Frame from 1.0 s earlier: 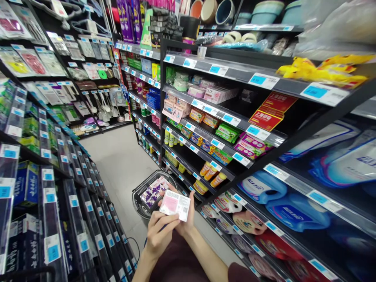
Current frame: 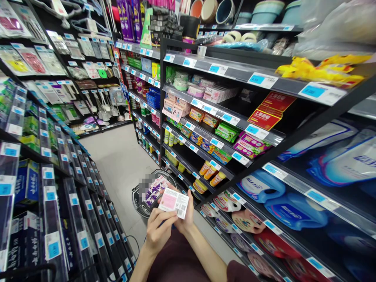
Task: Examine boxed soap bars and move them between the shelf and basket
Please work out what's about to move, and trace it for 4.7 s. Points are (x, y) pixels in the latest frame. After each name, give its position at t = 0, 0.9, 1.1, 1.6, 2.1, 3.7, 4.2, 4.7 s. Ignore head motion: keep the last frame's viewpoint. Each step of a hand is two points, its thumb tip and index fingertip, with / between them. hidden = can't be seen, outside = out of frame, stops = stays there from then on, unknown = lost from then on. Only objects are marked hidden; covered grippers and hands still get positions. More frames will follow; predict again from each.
pink and white LUX soap box: (174, 203) (172, 202) (170, 202) (159, 201) (159, 200) (210, 92) stops
left hand: (171, 216)/(178, 218) (169, 215)/(176, 215) (169, 214)/(174, 213) (153, 208)/(145, 201) (148, 204)/(147, 200) unknown
right hand: (188, 189)/(170, 184) (185, 188)/(168, 184) (184, 188)/(167, 184) (174, 192)/(166, 188) (173, 191)/(165, 192) (213, 91)/(215, 90) (214, 92)/(214, 91) (209, 98)/(210, 92)

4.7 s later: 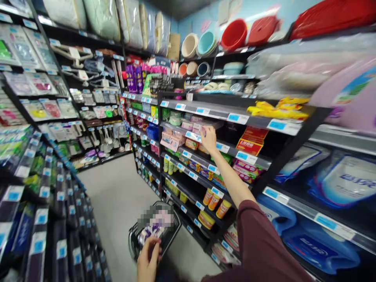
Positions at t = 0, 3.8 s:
left hand: (160, 242)/(159, 241) (174, 243)/(176, 246)

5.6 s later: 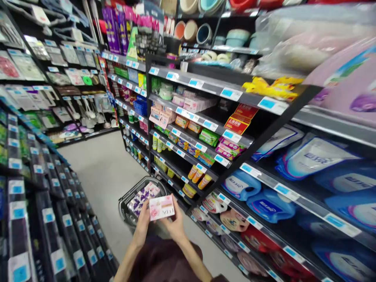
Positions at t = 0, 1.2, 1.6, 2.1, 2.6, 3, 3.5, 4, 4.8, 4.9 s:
pink and white LUX soap box: (162, 208) (164, 211) (170, 218) (171, 219) (169, 218) stops
left hand: (147, 211)/(150, 202) (166, 221)/(161, 208) (171, 225)/(168, 215) (171, 225)/(169, 214) (170, 223)/(168, 213) stops
right hand: (157, 222)/(169, 197) (169, 221)/(172, 208) (180, 215)/(180, 211) (180, 216)/(180, 212) (178, 214)/(178, 211) stops

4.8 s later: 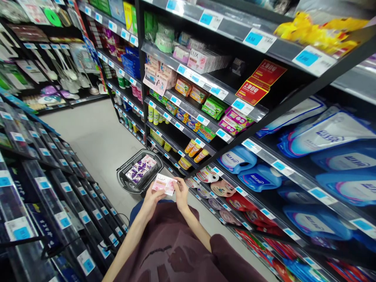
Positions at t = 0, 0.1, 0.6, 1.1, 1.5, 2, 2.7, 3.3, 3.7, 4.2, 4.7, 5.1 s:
pink and white LUX soap box: (164, 185) (164, 185) (164, 184) (164, 184) (164, 185) (164, 185) (169, 187) (176, 189) (175, 188) stops
left hand: (165, 189)/(163, 181) (165, 189)/(163, 180) (164, 189)/(162, 181) (164, 189)/(162, 180) (164, 189)/(162, 181) (164, 189)/(163, 181) (167, 192)/(170, 181) (172, 195)/(171, 180) (169, 194)/(171, 180) (169, 194)/(169, 178) stops
right hand: (174, 182)/(173, 179) (174, 182)/(173, 179) (173, 181)/(172, 179) (173, 181)/(172, 179) (172, 182)/(172, 179) (173, 182)/(173, 179) (177, 181)/(172, 173) (186, 177)/(170, 175) stops

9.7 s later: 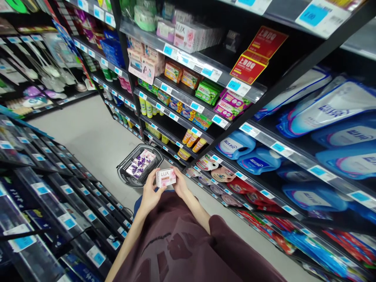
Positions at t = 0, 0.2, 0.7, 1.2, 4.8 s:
pink and white LUX soap box: (166, 177) (164, 176) (163, 173) (166, 160) hidden
left hand: (165, 185)/(159, 170) (164, 183)/(156, 169) (160, 183)/(154, 172) (165, 163)/(164, 152) unknown
right hand: (174, 169)/(171, 168) (171, 167)/(170, 167) (167, 164)/(166, 163) (167, 151)/(168, 150) unknown

